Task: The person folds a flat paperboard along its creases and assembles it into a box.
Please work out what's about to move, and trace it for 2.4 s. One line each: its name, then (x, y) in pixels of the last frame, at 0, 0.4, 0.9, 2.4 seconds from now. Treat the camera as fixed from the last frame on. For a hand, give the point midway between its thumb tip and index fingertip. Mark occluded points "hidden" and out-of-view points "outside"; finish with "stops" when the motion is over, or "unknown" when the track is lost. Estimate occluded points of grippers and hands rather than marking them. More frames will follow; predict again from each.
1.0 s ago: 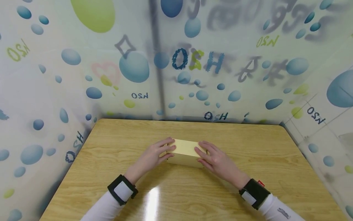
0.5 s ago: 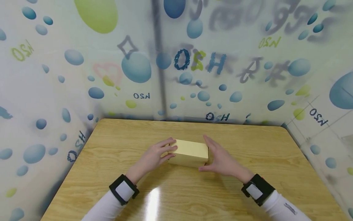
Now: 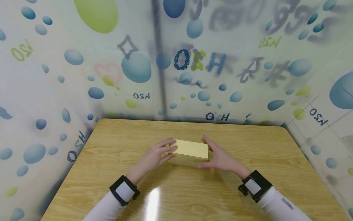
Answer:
left hand: (181, 153) (180, 147) (177, 142) (185, 151)

